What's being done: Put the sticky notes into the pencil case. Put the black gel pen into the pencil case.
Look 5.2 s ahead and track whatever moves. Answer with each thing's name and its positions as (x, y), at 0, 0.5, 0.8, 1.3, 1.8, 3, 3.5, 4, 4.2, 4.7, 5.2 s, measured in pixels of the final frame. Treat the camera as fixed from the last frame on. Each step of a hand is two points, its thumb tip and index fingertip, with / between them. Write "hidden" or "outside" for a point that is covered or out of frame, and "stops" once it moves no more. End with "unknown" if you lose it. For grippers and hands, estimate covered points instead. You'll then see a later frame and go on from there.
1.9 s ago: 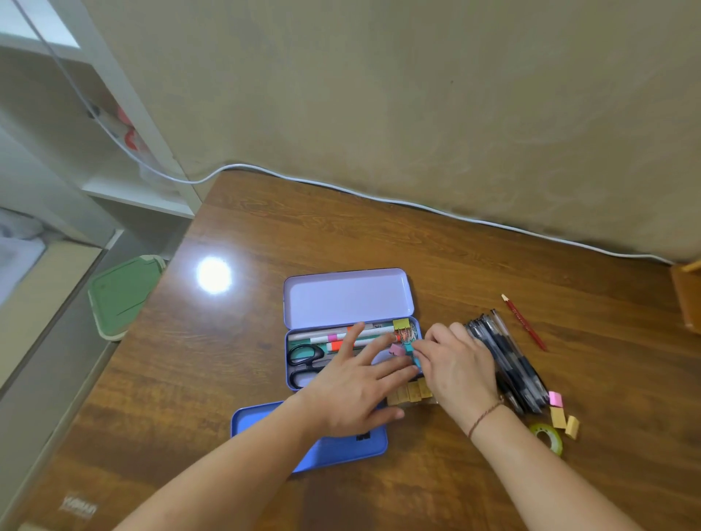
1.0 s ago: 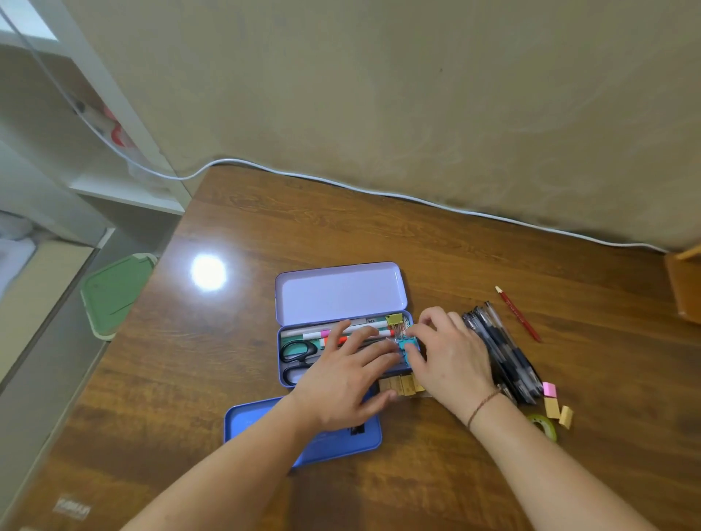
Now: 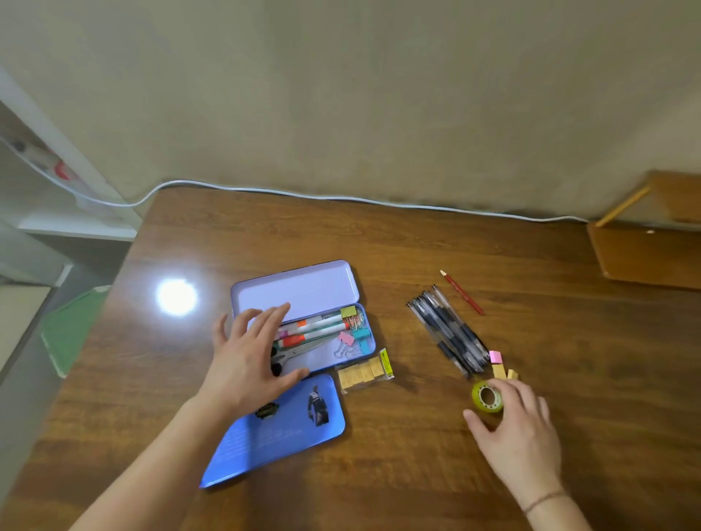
clear packet of yellow pads: (365, 372) (365, 372) (362, 380) (379, 409) (372, 369) (330, 355) (337, 354) stops
blue metal pencil case tray: (272, 431) (272, 431) (272, 431) (272, 431) (272, 431) (272, 431) (272, 431) (273, 426) (338, 437) (394, 429) (399, 431)
black gel pen: hidden hidden hidden hidden hidden hidden hidden hidden hidden (440, 335) (428, 392)
left hand: (305, 368)/(285, 306) (315, 340)/(310, 300) (291, 351)/(294, 329) (362, 420)/(371, 407) (361, 388)/(358, 372) (314, 372)/(309, 343) (303, 384)/(279, 318) (207, 431)/(206, 414) (268, 436)/(273, 418) (333, 435)/(333, 411) (340, 416)/(339, 382)
right hand: (464, 414)/(488, 387) (414, 394)/(425, 376) (376, 376)/(376, 370) (373, 412)/(376, 401) (359, 411)/(351, 375) (350, 370)/(338, 358) (371, 409)/(359, 383) (340, 415)/(347, 421) (407, 445)/(420, 454) (450, 363)/(456, 354) (450, 411)/(446, 388)

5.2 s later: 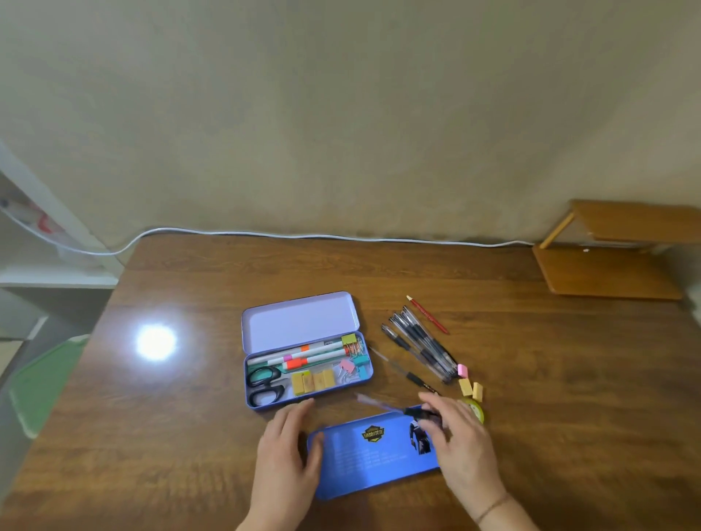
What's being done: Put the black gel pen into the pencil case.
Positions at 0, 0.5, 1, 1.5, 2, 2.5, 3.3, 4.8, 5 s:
black gel pen: (401, 409) (362, 436) (361, 420) (361, 422) (361, 422) (361, 422) (364, 432) (358, 417) (358, 417)
black gel pen: (404, 372) (404, 372) (404, 372) (404, 372) (402, 378) (419, 414) (385, 466) (353, 429) (354, 429)
left hand: (318, 438)/(316, 405) (338, 446)/(337, 431) (331, 429)/(335, 429) (331, 427)/(334, 424) (329, 430)/(332, 427) (328, 428)/(329, 421) (347, 449)/(342, 425) (341, 439)/(336, 432) (341, 440)/(336, 431)
right hand: (421, 425)/(415, 403) (394, 435)/(383, 426) (417, 400)/(415, 392) (439, 384)/(438, 385) (400, 380)/(403, 365) (414, 412)/(429, 385) (415, 452)/(414, 449) (430, 372)/(434, 365) (421, 371)/(428, 363)

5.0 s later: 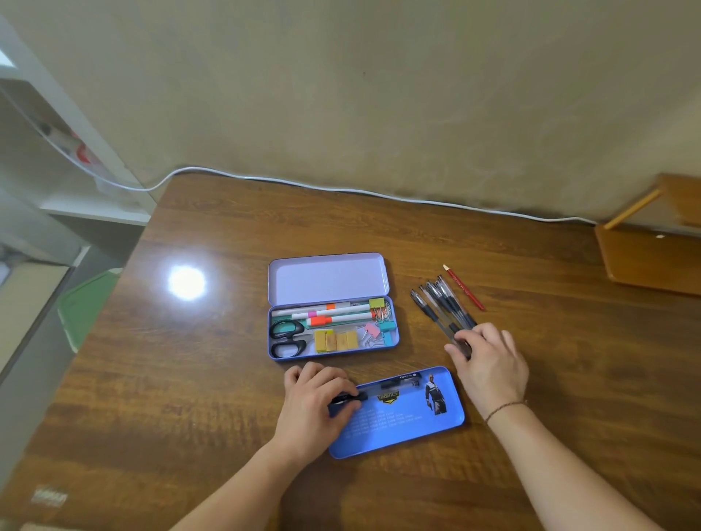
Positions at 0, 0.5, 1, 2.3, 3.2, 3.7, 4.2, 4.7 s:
black gel pen: (439, 322) (445, 371) (398, 390) (376, 396) stops
black gel pen: hidden (444, 324) (444, 324) (444, 324) (406, 379) (392, 412) (376, 412) (367, 404)
left hand: (359, 403)/(354, 394) (365, 408)/(359, 385) (404, 456)/(389, 433) (349, 413)/(353, 407) (395, 427)/(389, 406) (358, 428)/(352, 423) (344, 427)/(340, 419) (341, 422)/(338, 398)
right hand: (449, 346)/(457, 338) (435, 392)/(430, 402) (388, 418)/(388, 424) (421, 381)/(426, 372) (385, 406)/(398, 432) (426, 398)/(430, 394) (401, 402)/(423, 403) (425, 366)/(437, 367)

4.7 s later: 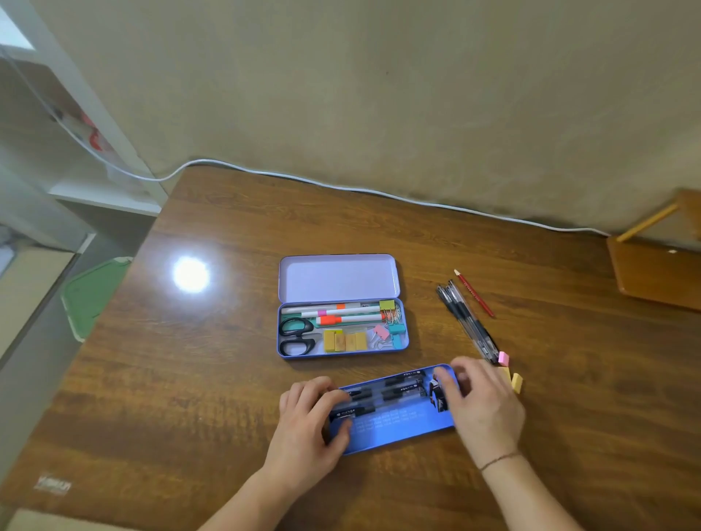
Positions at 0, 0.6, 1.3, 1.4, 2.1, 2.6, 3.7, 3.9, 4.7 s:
black gel pen: (463, 323) (453, 321) (401, 438) (398, 438) (395, 411) (387, 410) stops
black gel pen: hidden (474, 322) (474, 322) (474, 322) (474, 322) (474, 319) (392, 434) (392, 437) (382, 420)
left hand: (348, 423)/(346, 398) (350, 408)/(351, 386) (386, 438)/(388, 427) (385, 442)/(387, 431) (357, 430)/(359, 425) (364, 431)/(362, 426) (358, 431)/(353, 427) (357, 438)/(354, 431) (355, 428)/(352, 415)
right hand: (435, 371)/(447, 372) (459, 339)/(465, 345) (429, 424)/(426, 399) (427, 421)/(422, 411) (423, 404)/(432, 404) (471, 334)/(482, 333) (415, 425)/(414, 417) (418, 426)/(417, 423) (476, 347)/(486, 336)

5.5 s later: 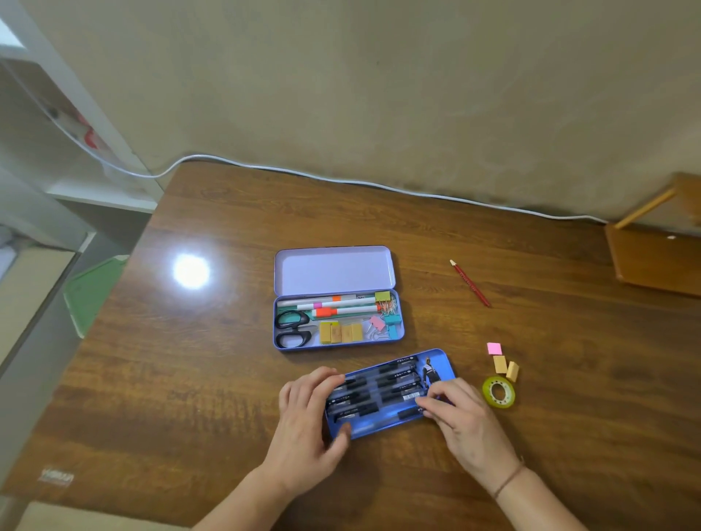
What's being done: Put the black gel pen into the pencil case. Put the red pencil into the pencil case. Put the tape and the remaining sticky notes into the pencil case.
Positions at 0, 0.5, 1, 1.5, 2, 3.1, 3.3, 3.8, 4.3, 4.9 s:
blue metal pencil case tray: (391, 395) (391, 395) (386, 396) (378, 398) stops
black gel pen: (389, 419) (383, 413) (370, 415) stops
red pencil: (471, 284) (471, 284) (471, 284) (471, 284) (470, 285) (363, 424) stops
yellow-green tape roll: (498, 392) (498, 392) (498, 392) (498, 392) (498, 392) (504, 393) (500, 395) (422, 377) stops
small tan pad: (513, 371) (513, 371) (513, 371) (513, 371) (513, 371) (513, 371) (513, 371) (513, 371) (507, 381) (431, 407)
left hand: (349, 425)/(346, 378) (350, 426)/(349, 418) (367, 446)/(353, 379) (352, 441)/(345, 375) (346, 419)/(340, 368) (366, 436)/(345, 372) stops
right hand: (430, 410)/(420, 401) (417, 410)/(422, 390) (450, 385)/(453, 374) (480, 398)/(507, 392) (474, 296)/(482, 289) (481, 400)/(523, 378) (479, 403)/(511, 383) (432, 396)/(439, 364) (511, 389)/(506, 371) (433, 421)/(434, 401)

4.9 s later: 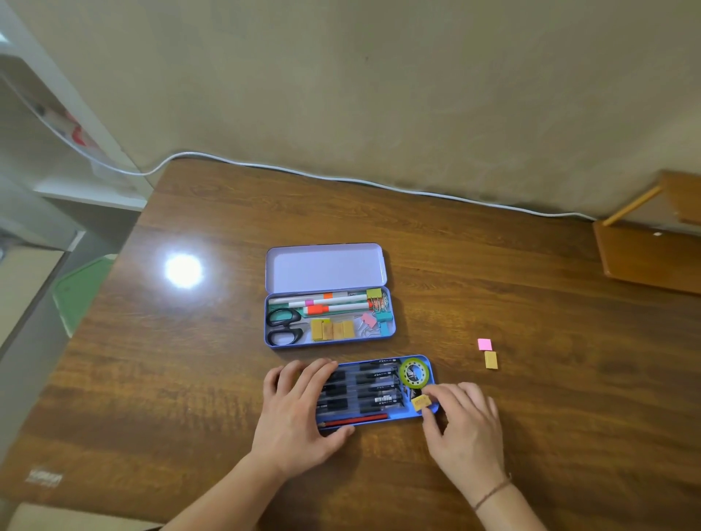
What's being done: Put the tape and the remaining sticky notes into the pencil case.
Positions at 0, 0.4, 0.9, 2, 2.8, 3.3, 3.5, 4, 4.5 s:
small tan pad: (422, 402) (413, 393) stops
small tan pad: (491, 360) (491, 360) (491, 358) (427, 397) stops
small pink pad: (484, 344) (484, 344) (484, 344) (484, 344) (484, 344) (484, 344) (486, 359) (415, 407) (414, 402)
right hand: (424, 415)/(424, 396) (413, 405)/(416, 394) (481, 359)/(495, 357) (428, 395)/(427, 393) (419, 402)/(425, 386) (476, 369)/(478, 336) (481, 363)/(477, 353) (427, 413)/(411, 403) (414, 404)/(420, 381)

